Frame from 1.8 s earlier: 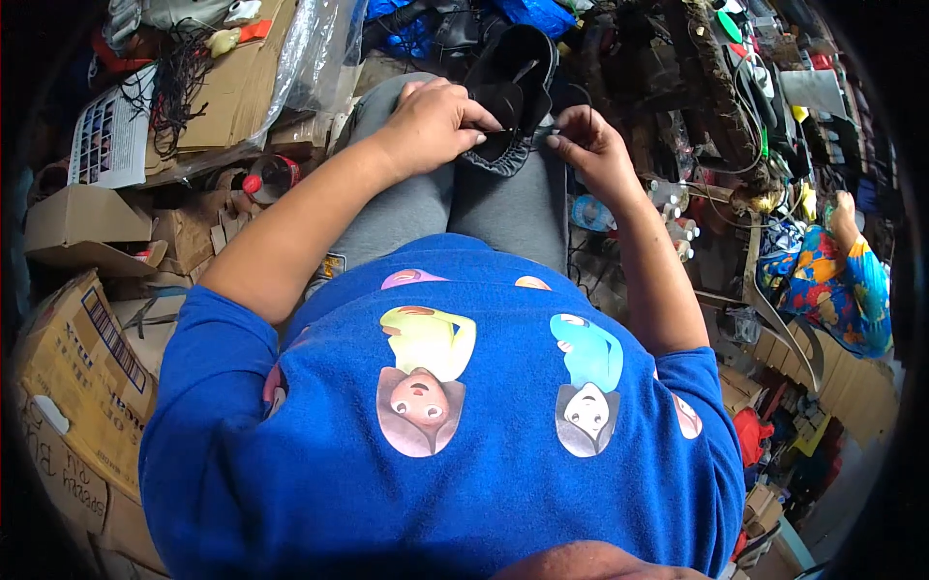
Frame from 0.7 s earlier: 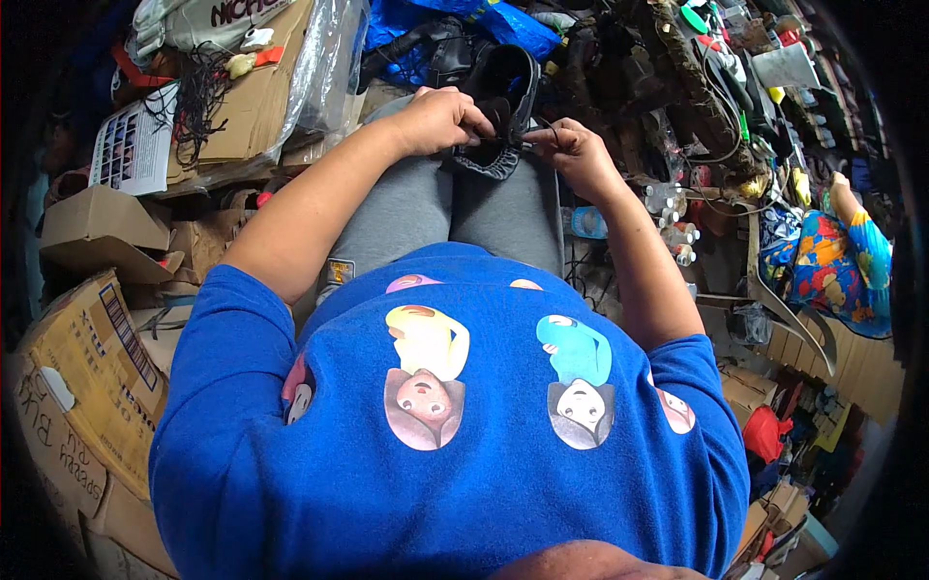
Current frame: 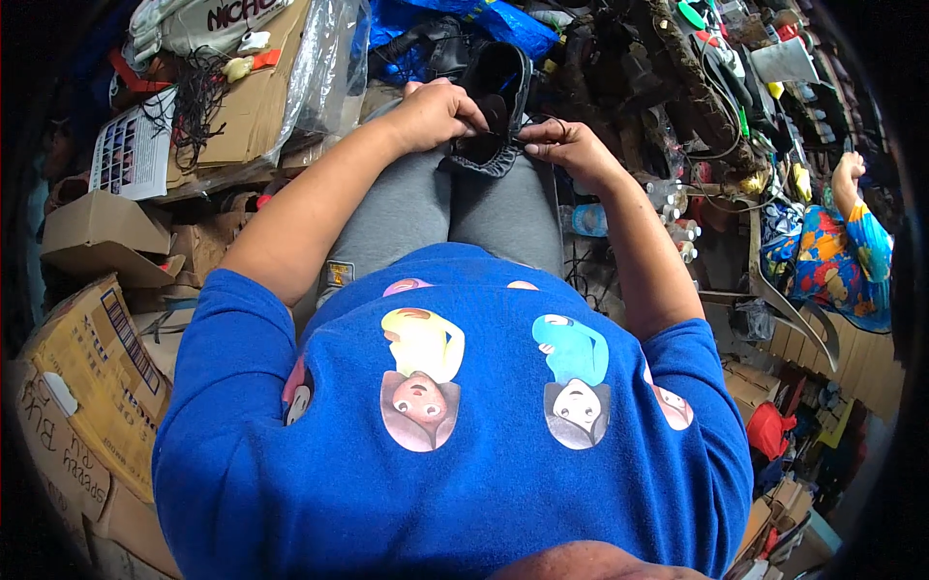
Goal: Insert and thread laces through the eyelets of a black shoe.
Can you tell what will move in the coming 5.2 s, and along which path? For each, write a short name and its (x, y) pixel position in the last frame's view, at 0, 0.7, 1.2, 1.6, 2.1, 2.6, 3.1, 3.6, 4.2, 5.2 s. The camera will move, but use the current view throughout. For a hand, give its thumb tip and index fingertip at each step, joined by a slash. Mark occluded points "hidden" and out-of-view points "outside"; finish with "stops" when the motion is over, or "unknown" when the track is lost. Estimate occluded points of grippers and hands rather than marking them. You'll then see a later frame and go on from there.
black shoelace: (544, 120) (540, 118) (534, 114) (531, 118) (548, 149) (519, 140) (518, 144) (509, 146) (541, 131) (517, 142)
metal lacing needle: (517, 141) (511, 142) hidden hidden hidden hidden hidden hidden (596, 125) (523, 131)
left hand: (465, 137)/(480, 131) (476, 143)/(477, 132) (489, 151)/(490, 138) (471, 148)/(478, 149) (460, 153)/(462, 152) (471, 148)/(473, 142) (466, 152)/(471, 145) (461, 150)/(474, 144) (340, 138)/(340, 141) (490, 127)/(502, 102)
right hand: (526, 153)/(517, 140) (521, 154)/(515, 139) (513, 152)/(514, 146) (510, 155)/(522, 154) (603, 144)/(605, 133) (532, 144)/(525, 137) (536, 141)/(527, 134) (534, 149)/(522, 143) (605, 149)/(603, 146) (537, 143)/(531, 131)

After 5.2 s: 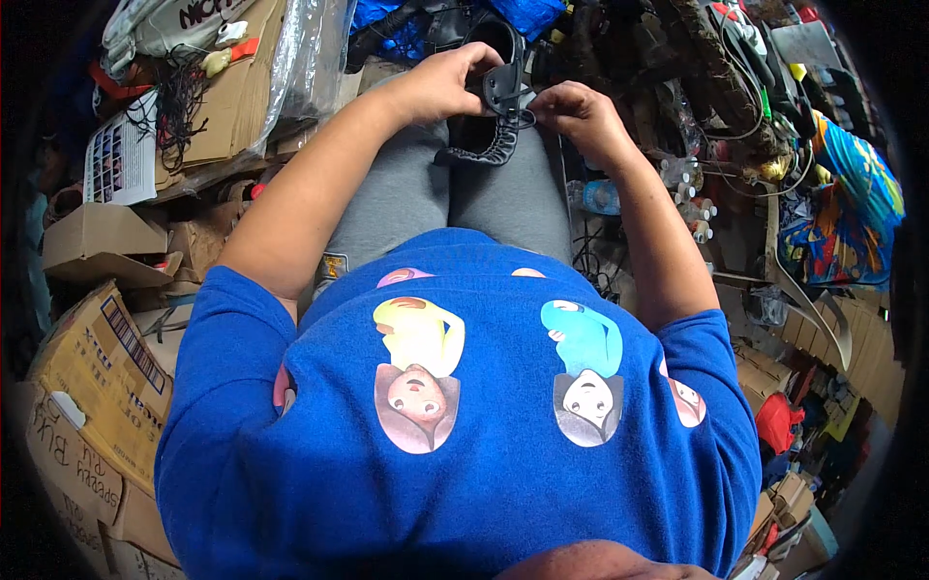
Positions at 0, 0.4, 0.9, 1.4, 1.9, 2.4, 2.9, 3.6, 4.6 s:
black shoelace: (523, 116) (516, 122) (511, 121) (512, 115) (507, 107) (535, 150) (540, 143) (543, 155) (526, 133)
metal lacing needle: (528, 104) (522, 116) hidden hidden hidden hidden hidden hidden (527, 131)
left hand: (491, 102)/(504, 75) (490, 115)/(499, 105) (480, 124)/(497, 118) (477, 97)/(488, 71) (411, 65)/(399, 91) (345, 4)/(330, 36) (366, 39)/(358, 23) (504, 105)/(493, 69) (476, 166)/(465, 132)
right hand: (544, 118)/(537, 105) (529, 130)/(525, 115) (541, 137)/(525, 131) (527, 125)/(520, 117) (623, 120)/(596, 113) (568, 194)/(588, 211) (624, 140)/(618, 128) (587, 160)/(581, 152) (549, 148)/(540, 133)

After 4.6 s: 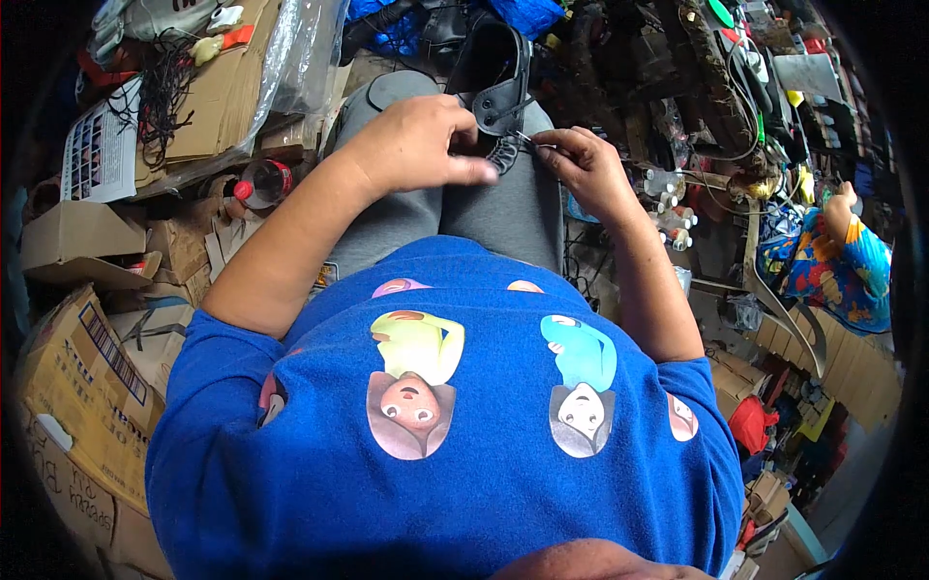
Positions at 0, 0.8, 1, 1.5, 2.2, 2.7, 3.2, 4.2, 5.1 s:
black leather shoe: (489, 99) (409, 21) (389, 67) (378, 73) (405, 73) (384, 69) (382, 64) (337, 88) (344, 82)
black shoelace: (523, 141) (457, 104) (438, 95) (411, 100) (418, 111) (413, 110) (359, 68) hidden hidden
dark slim hand tool: hidden hidden hidden (739, 69) (446, 135) (406, 132) (402, 130) (397, 122) (395, 117)
left hand: (475, 174)/(464, 138) (315, 92)/(352, 65) (335, 158)/(355, 129) (335, 150)/(353, 117) (346, 152)/(372, 125) (344, 147)/(364, 128) (361, 142)/(364, 119) (376, 117)/(371, 109) (378, 113)/(383, 104)
right hand: (547, 158)/(538, 143) (644, 185)/(637, 179) (681, 144)/(681, 136) (736, 83)/(743, 65) (471, 154)/(448, 122) (423, 154)/(404, 123) (423, 150)/(409, 133) (408, 137)/(423, 135) (406, 122)/(428, 124)

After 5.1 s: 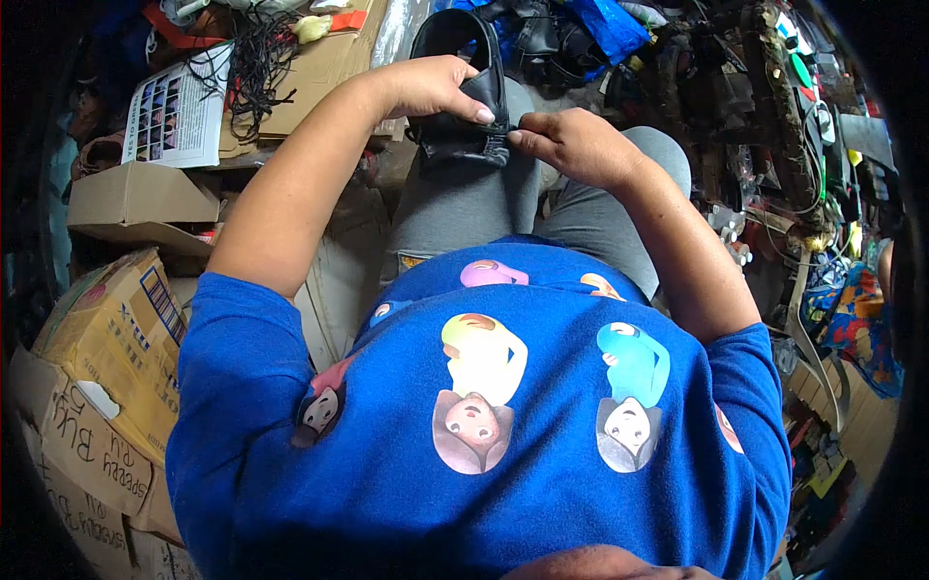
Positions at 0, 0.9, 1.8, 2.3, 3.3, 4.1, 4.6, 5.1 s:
black leather shoe: (460, 90) (460, 90) (572, 87) (586, 116) (585, 124) (584, 123) (592, 136) (584, 138)
black shoelace: hidden (521, 128) (585, 150) (608, 155) (592, 183) (602, 186) (588, 181) (584, 183)
dark slim hand tool: (502, 130) (510, 148) (797, 95) hidden hidden hidden hidden hidden
left hand: (490, 125)/(490, 115) (480, 117)/(467, 108) (558, 131)/(555, 106) (595, 134)/(597, 126) (587, 152)/(593, 137) (589, 155)/(596, 143) (561, 188)/(568, 153) (538, 202)/(555, 185)
right hand: (514, 138)/(531, 141) (517, 155)/(529, 165) (798, 106)/(797, 90) (793, 102)/(800, 86) (597, 209)/(600, 201) (608, 221)/(613, 214) (597, 208)/(602, 175) (596, 216)/(594, 194)

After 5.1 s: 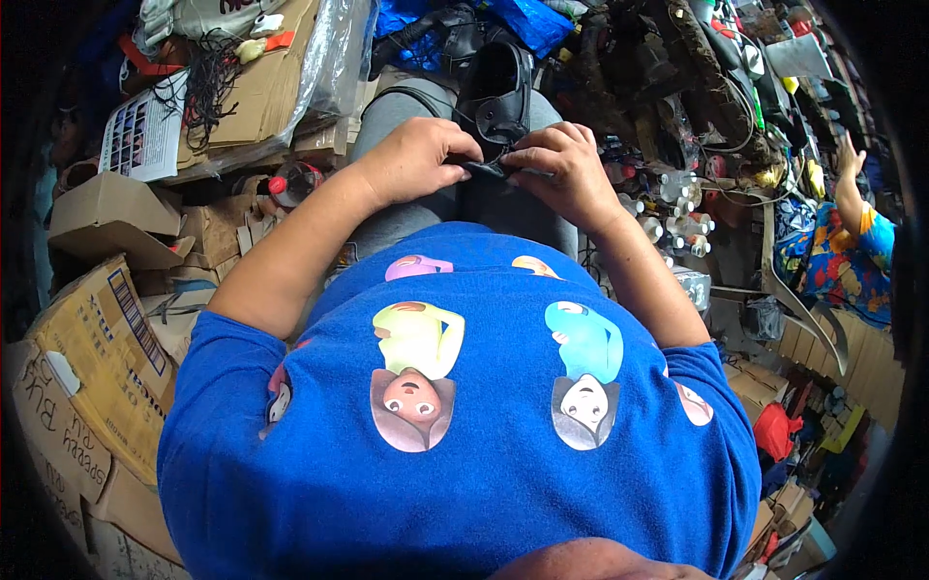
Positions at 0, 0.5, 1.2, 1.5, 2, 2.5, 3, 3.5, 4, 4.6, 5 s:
black leather shoe: (493, 109) (492, 105) (482, 18) (416, 18) (449, 55) (504, 116) stops
black shoelace: (501, 151) (510, 147) (379, 81) (517, 86) (475, 207) (551, 144) (544, 144) (528, 168) (514, 156) (521, 155) (523, 155)
left hand: (458, 176)/(474, 158) (451, 174)/(463, 156) (447, 132)/(460, 122) (415, 128)/(428, 116) (443, 167)/(450, 158) (470, 187)/(484, 175) (465, 193)/(480, 171) (486, 199)/(497, 170) (474, 149)/(485, 132) (474, 129)/(509, 109) (485, 137)/(506, 123)
right hand: (519, 182)/(512, 159) (534, 158)/(539, 146) (527, 92)/(517, 53) (547, 134)/(559, 116) (531, 127)/(530, 112) (760, 160)/(757, 146) (796, 176)/(793, 164) (564, 157)/(555, 145) (553, 162)/(543, 149) stops

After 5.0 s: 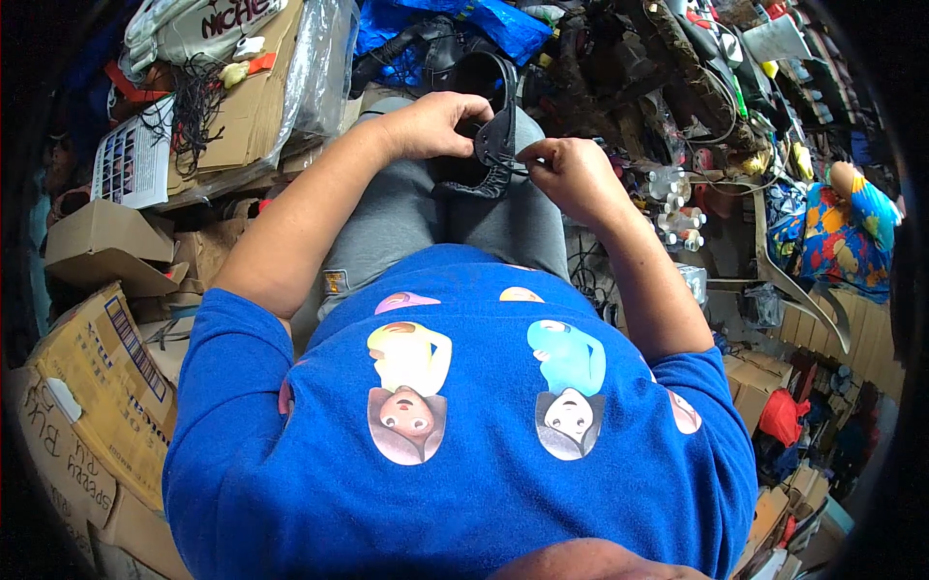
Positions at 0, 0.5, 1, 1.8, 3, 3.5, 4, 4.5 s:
black leather shoe: (483, 125) (483, 125) (483, 126) (491, 130) (533, 138) (488, 116) stops
black shoelace: (508, 164) (509, 163) (508, 161) (524, 171) (575, 153) (525, 145) (497, 170) (493, 168)
metal lacing needle: (509, 157) (511, 157) (511, 154) (524, 161) (573, 166) hidden hidden hidden
left hand: (469, 148)/(489, 133) (465, 153)/(486, 137) (469, 148)/(490, 136) (500, 144)/(508, 134) (547, 151)/(556, 146) (476, 142)/(483, 130) (473, 151)/(472, 145) (469, 149)/(469, 142)
right hand: (538, 167)/(526, 155) (535, 167)/(527, 157) (536, 167)/(526, 155) (546, 174)/(534, 159) (582, 166)/(582, 160) (512, 167)/(515, 128) (493, 169)/(495, 102) (494, 168)/(489, 101)

